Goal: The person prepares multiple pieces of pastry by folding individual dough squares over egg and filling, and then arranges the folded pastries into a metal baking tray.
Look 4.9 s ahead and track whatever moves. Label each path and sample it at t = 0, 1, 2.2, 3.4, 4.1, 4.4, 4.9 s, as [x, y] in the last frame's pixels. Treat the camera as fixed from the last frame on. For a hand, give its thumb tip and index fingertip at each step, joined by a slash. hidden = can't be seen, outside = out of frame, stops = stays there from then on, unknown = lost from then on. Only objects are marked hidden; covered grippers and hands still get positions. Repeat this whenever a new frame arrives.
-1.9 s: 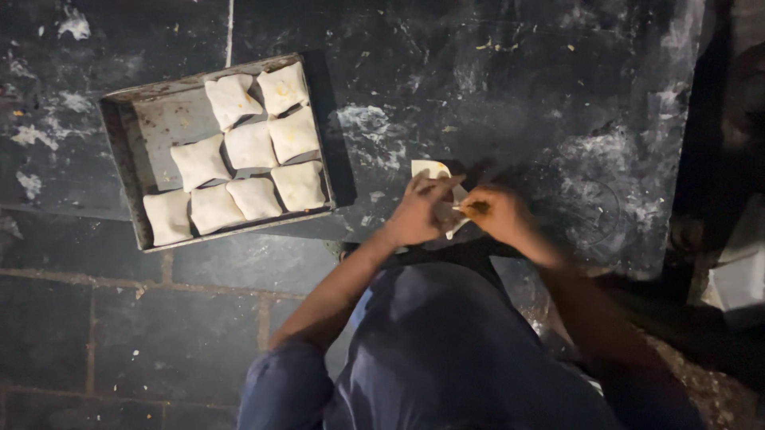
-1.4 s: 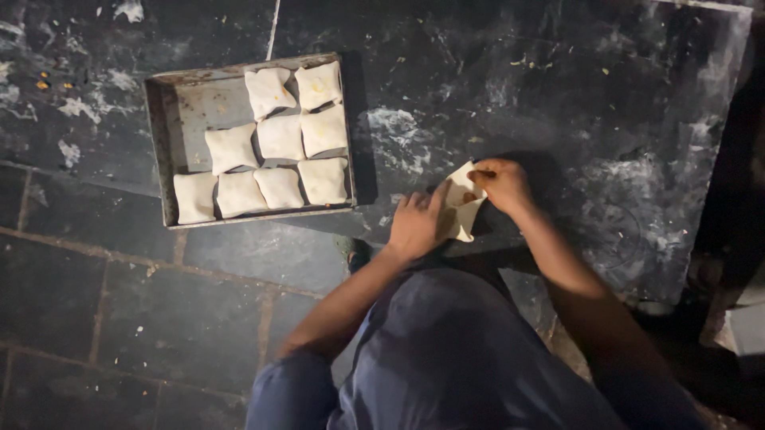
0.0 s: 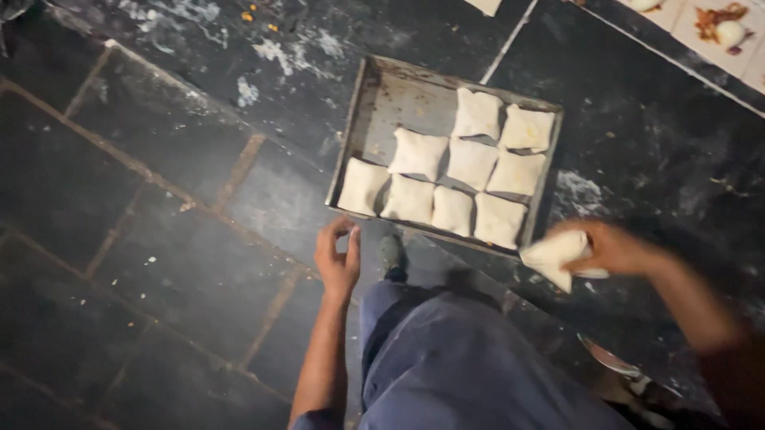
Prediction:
egg-filled dough pastry: [559, 256] [429, 101] [432, 109] stops
egg-filled dough pastry: hidden outside outside [720, 326] [738, 335] [735, 334] [728, 331]
left hand: [357, 226]/[348, 218] [427, 104]/[415, 76] [552, 258]/[566, 243] [590, 330]/[605, 323] [597, 333]/[615, 324] [596, 332]/[614, 324] [629, 339]/[652, 330]
right hand: [564, 268]/[547, 238] [641, 140]/[652, 133] [753, 238]/[755, 226] [757, 253]/[757, 245] [685, 304]/[703, 290] [682, 327]/[704, 309] [687, 296]/[704, 290]

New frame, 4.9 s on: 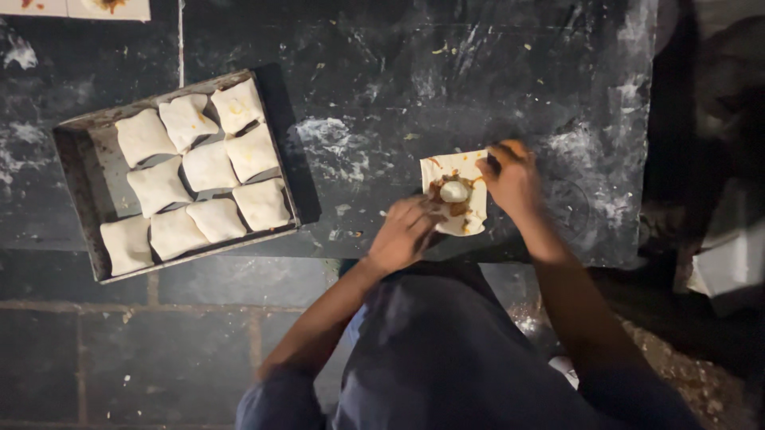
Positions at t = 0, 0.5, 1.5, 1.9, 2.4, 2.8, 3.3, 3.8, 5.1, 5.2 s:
egg-filled dough pastry: [454, 192] [455, 198] [448, 203] [445, 206] [448, 212] [308, 198] [39, 145] [86, 138] [90, 151] [90, 151]
egg-filled dough pastry: outside outside outside outside outside outside outside outside [437, 204] [436, 203]
left hand: [433, 237]/[439, 219] [456, 200]/[451, 162] [432, 222]/[446, 192] [437, 210]/[426, 171] [400, 222]/[397, 188] [193, 249]/[179, 243] [103, 195]/[84, 162] [120, 167]/[82, 130] [395, 231]/[404, 218] [395, 232]/[406, 220]
right hand: [480, 164]/[491, 150] [478, 213]/[470, 208] [467, 179]/[468, 177] [458, 223]/[451, 216] [455, 223]/[454, 193] [333, 206]/[317, 180] [162, 122]/[146, 124] outside [459, 247]/[453, 234] [446, 242]/[438, 224]

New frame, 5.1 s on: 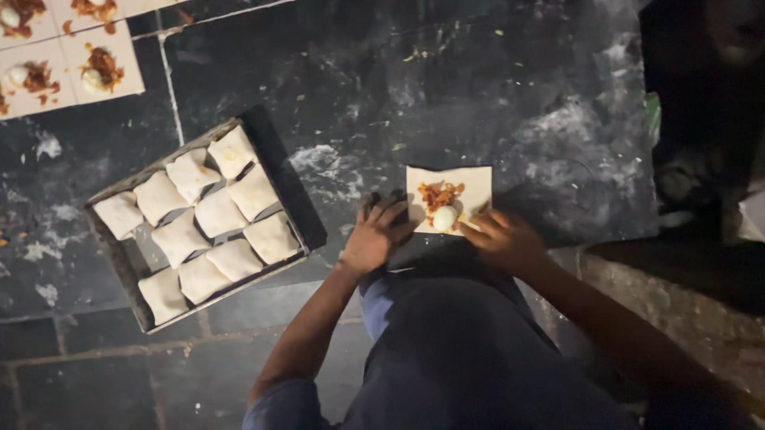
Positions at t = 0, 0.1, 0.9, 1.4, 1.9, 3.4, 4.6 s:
egg-filled dough pastry: [448, 199] [448, 200] [444, 199] [455, 203] [452, 207] [422, 223] [235, 209]
left hand: [409, 237]/[415, 222] [409, 237]/[418, 224] [450, 187]/[447, 155] [457, 203]/[458, 194] [460, 223]/[462, 184] [417, 236]/[392, 201] [190, 280]/[175, 263]
right hand: [476, 241]/[467, 229] [461, 239]/[450, 223] [465, 208]/[465, 200] [506, 237]/[495, 222] [462, 205]/[460, 197] [406, 210]/[406, 179] [209, 238]/[192, 211]

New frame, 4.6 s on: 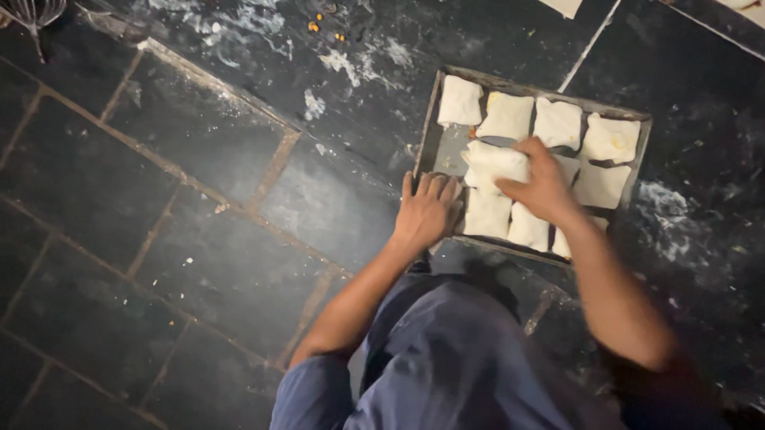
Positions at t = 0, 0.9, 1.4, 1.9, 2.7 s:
metal baking tray with folded pastries: [532, 167] [546, 151] [332, 116] [60, 163] outside
egg-filled dough pastry: [507, 116] [520, 112] [269, 92] outside outside
egg-filled dough pastry: [460, 102] [475, 97] [230, 115] outside outside
egg-filled dough pastry: [495, 165] [466, 146] [254, 163] outside outside
left hand: [458, 206]/[453, 179] [441, 169]/[430, 188] [242, 203]/[255, 203] outside/[7, 263] outside
right hand: [501, 183]/[513, 150] [620, 163]/[637, 169] [411, 46]/[412, 49] [78, 84]/[116, 102] outside

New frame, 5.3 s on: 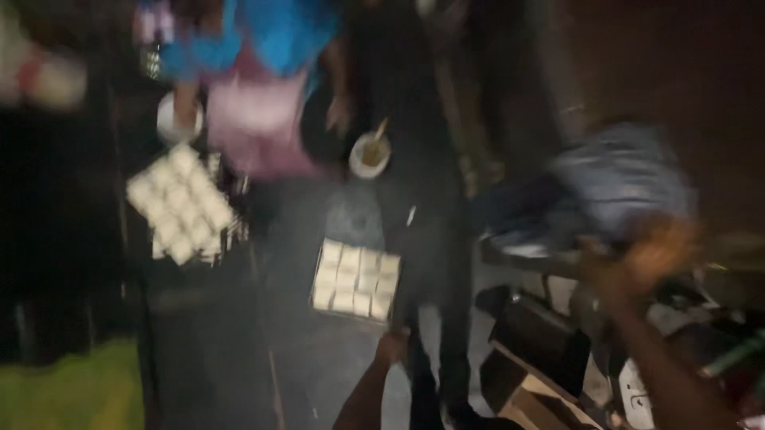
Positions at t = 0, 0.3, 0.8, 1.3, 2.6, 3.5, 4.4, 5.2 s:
metal baking tray with folded pastries: [356, 282] [375, 285] [375, 285] hidden hidden hidden hidden hidden
left hand: [409, 323]/[403, 316] [443, 302]/[432, 299] outside unknown
right hand: [588, 238]/[634, 222] [571, 265]/[620, 239] outside outside outside outside outside outside

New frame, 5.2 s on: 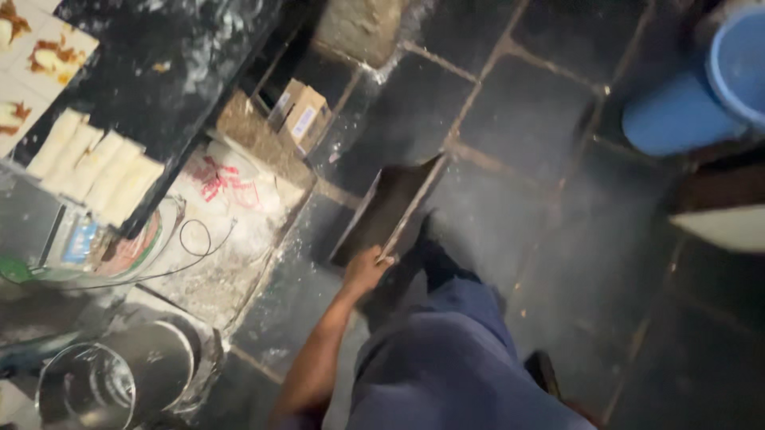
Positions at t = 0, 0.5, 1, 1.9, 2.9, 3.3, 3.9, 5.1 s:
empty dark metal baking tray: [385, 213] outside outside outside stops
empty dark metal baking tray: [544, 373] [599, 11] outside hidden hidden hidden hidden hidden
left hand: [398, 254]/[385, 255] outside outside outside [176, 48]/[150, 90] outside outside outside
right hand: [523, 364]/[536, 371] [572, 61]/[583, 71] outside outside outside outside outside outside

